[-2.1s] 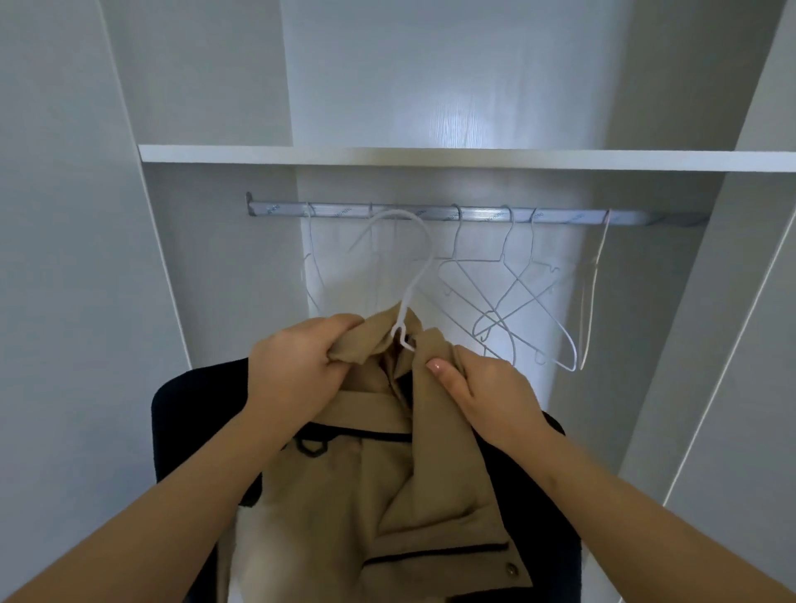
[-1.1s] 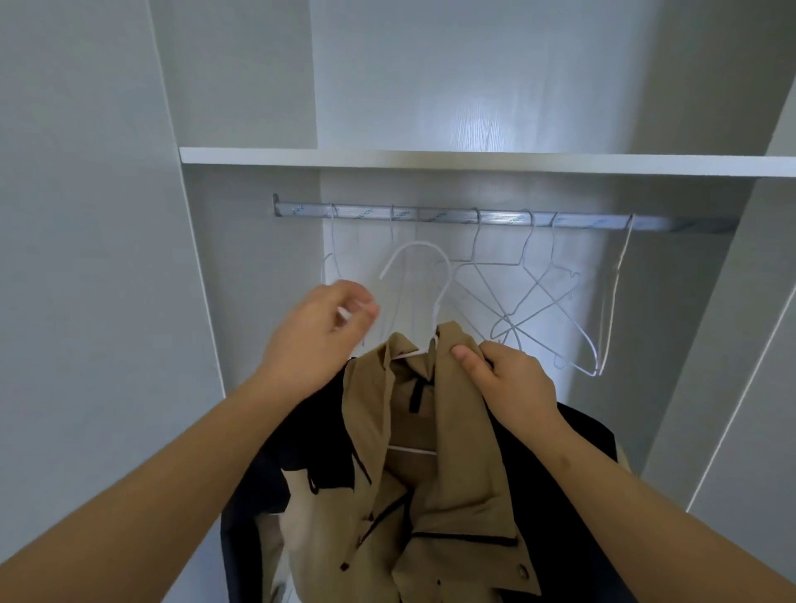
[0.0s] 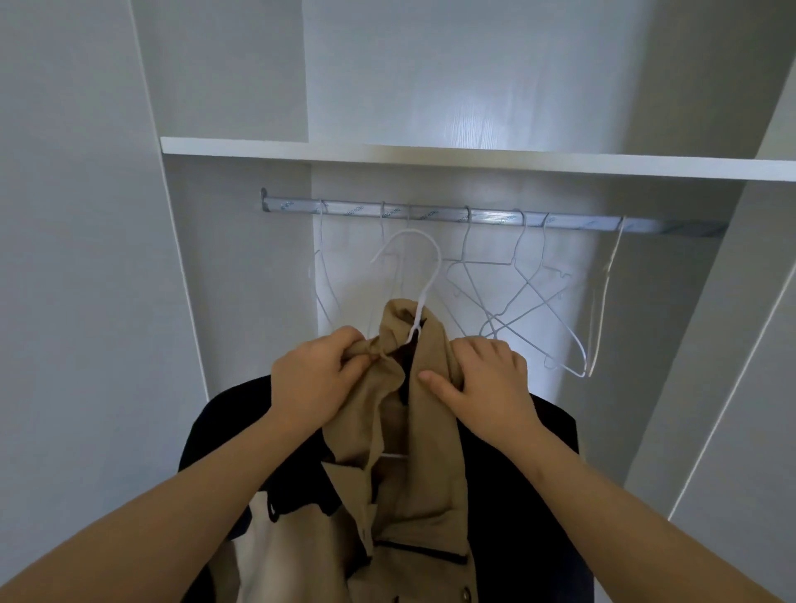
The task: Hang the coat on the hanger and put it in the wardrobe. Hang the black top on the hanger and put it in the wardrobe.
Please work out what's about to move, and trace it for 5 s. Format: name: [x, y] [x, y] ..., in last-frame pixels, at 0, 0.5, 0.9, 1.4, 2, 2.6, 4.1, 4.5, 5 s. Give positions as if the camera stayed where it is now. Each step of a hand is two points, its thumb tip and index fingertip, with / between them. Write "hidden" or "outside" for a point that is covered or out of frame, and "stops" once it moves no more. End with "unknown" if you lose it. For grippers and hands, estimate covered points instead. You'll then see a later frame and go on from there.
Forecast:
tan and black coat: [392, 479] [372, 483] [323, 453] [270, 355] [279, 314] [276, 325] [276, 353] [276, 353] hidden
white hanger: [414, 332] [384, 364] [308, 324] [287, 258] [279, 210] [277, 218] [277, 218] hidden hidden
left hand: [370, 341]/[359, 342] [337, 358]/[334, 353] [255, 343]/[262, 340] [240, 287]/[250, 284] [238, 267]/[245, 255] [265, 295]/[273, 283] [269, 397]/[275, 390] outside unknown
right hand: [420, 365]/[446, 366] [393, 381]/[391, 407] [310, 359]/[304, 366] [278, 276]/[278, 286] [272, 246]/[270, 245] [283, 277]/[278, 277] [304, 410]/[300, 409] outside unknown

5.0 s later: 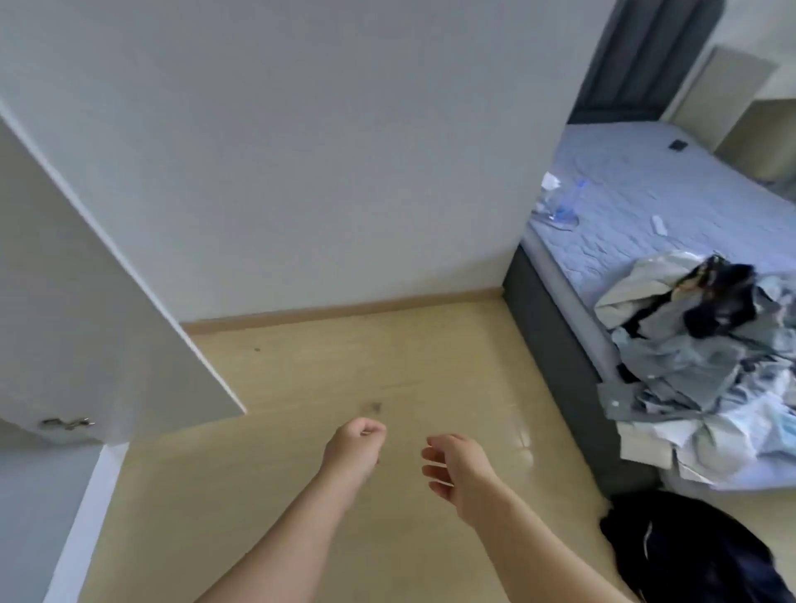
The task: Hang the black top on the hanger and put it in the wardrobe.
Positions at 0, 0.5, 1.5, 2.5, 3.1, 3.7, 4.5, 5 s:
black velvet top with white piping: [690, 553] [690, 553] [690, 553] outside outside outside [679, 298] [409, 379]
left hand: [380, 429]/[388, 434] [717, 483]/[737, 491] [727, 529]/[740, 535] outside outside outside [725, 162]/[718, 160] [146, 352]/[158, 273]
right hand: [429, 444]/[425, 445] [786, 551]/[782, 547] [766, 579]/[776, 578] outside outside outside [775, 155]/[773, 151] [477, 175]/[437, 129]

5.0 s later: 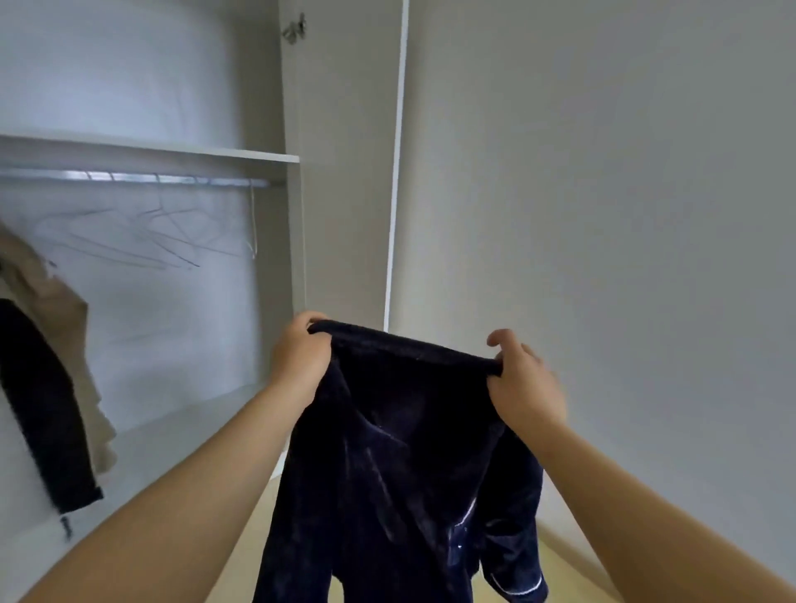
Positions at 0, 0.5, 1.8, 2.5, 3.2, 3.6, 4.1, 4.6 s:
white hanger: hidden hidden [30, 216] [36, 204] [77, 232] [101, 247] [129, 250] [133, 251]
black velvet top with white piping: [404, 472] [234, 399] [55, 306] [58, 298] [104, 302] [118, 301] [122, 308] [78, 328]
left hand: [315, 337]/[334, 321] [156, 309]/[153, 315] [7, 248]/[6, 249] [1, 244]/[2, 250] [67, 252]/[42, 239] [89, 254]/[99, 245] [77, 260]/[47, 250] [32, 266]/[25, 279]
right hand: [502, 375]/[491, 340] [325, 318]/[322, 309] [50, 241]/[52, 240] [51, 236]/[55, 231] [121, 261]/[119, 264] [157, 274]/[155, 276] [127, 259]/[142, 258] [140, 252]/[137, 253]

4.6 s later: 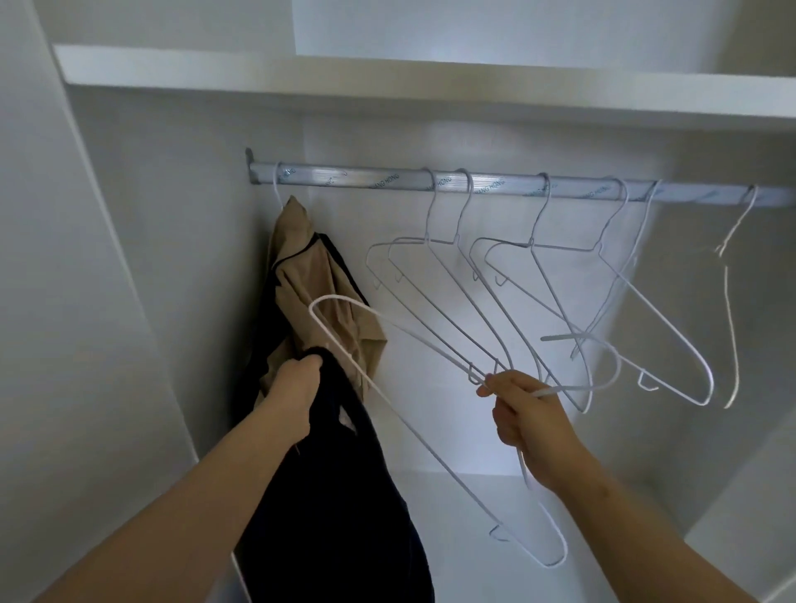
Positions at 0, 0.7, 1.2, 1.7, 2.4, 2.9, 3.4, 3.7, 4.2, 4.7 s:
white hanger: [479, 404] [485, 427] [472, 425] [474, 354] [436, 361] [462, 424] [501, 498] [604, 522] [650, 447] [622, 403]
black velvet top with white piping: [342, 504] [345, 492] [397, 511] [395, 485] [359, 509] [419, 596] outside outside outside outside
left hand: [316, 357]/[309, 366] [336, 353]/[335, 355] [428, 402]/[442, 394] [411, 357]/[407, 358] [369, 370]/[369, 370] [362, 430]/[403, 435] [407, 519]/[388, 522] [462, 520]/[455, 515] [374, 460]/[390, 461] [443, 412]/[405, 420]
right hand: [485, 379]/[482, 396] [475, 408]/[491, 430] [470, 422]/[476, 427] [482, 352]/[496, 338] [411, 496]/[421, 501] [579, 561]/[584, 547] [685, 561]/[680, 549] [611, 570]/[588, 530] [626, 467]/[681, 496] [639, 481]/[699, 483]

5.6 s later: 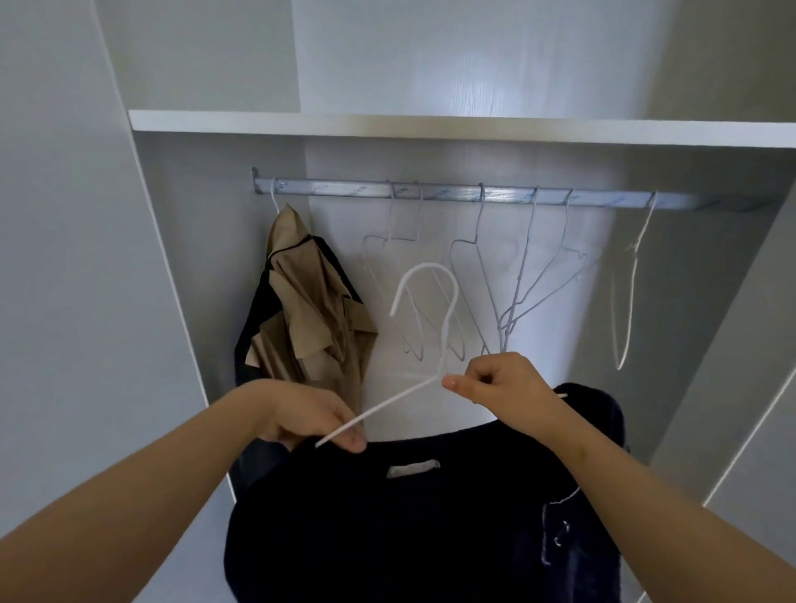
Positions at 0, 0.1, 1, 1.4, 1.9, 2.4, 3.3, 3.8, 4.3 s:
white hanger: [442, 377] [437, 379] [453, 350] [468, 357] [471, 363] [463, 366] [335, 225] [318, 250] [327, 252]
black velvet top with white piping: [417, 522] [418, 524] [424, 495] [438, 503] [463, 502] [452, 491] [334, 337] [315, 358] [332, 366]
left hand: [364, 446]/[364, 463] [358, 461]/[361, 471] [354, 361]/[363, 360] [383, 369]/[380, 387] [430, 362]/[433, 370] [409, 333]/[424, 345] [286, 282]/[291, 279] [283, 271]/[290, 266] [330, 292]/[320, 274]
right hand: [440, 374]/[486, 395] [439, 376]/[476, 400] [453, 347]/[463, 381] [481, 360]/[517, 402] [488, 367]/[527, 402] [478, 373]/[499, 401] [327, 233]/[319, 228] [311, 253]/[304, 256] [351, 280]/[346, 278]

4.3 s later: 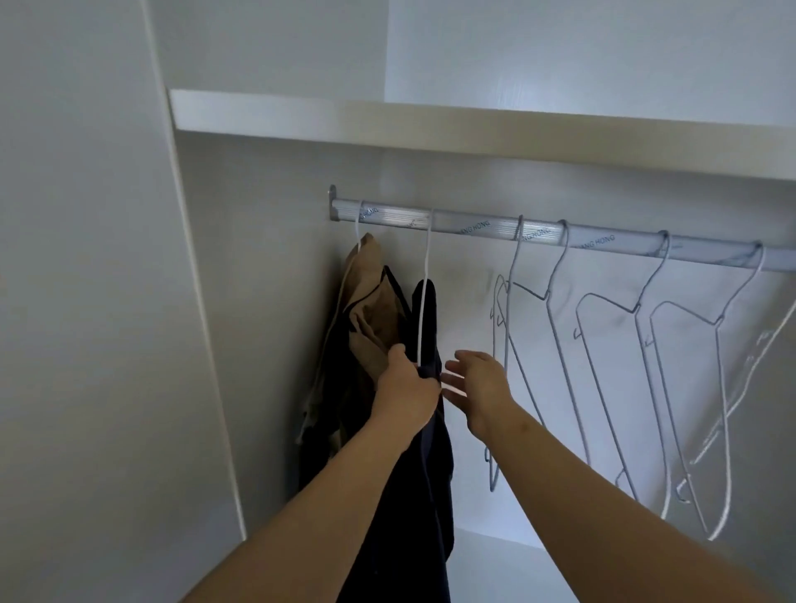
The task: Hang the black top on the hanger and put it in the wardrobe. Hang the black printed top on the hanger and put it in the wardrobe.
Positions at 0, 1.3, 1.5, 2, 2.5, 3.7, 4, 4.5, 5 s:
black velvet top with white piping: [417, 472] [426, 521] [426, 521] [426, 521] hidden hidden hidden hidden hidden
left hand: [429, 373]/[411, 340] [451, 584]/[438, 549] outside unknown
right hand: [458, 356]/[450, 352] [523, 597]/[512, 596] outside unknown

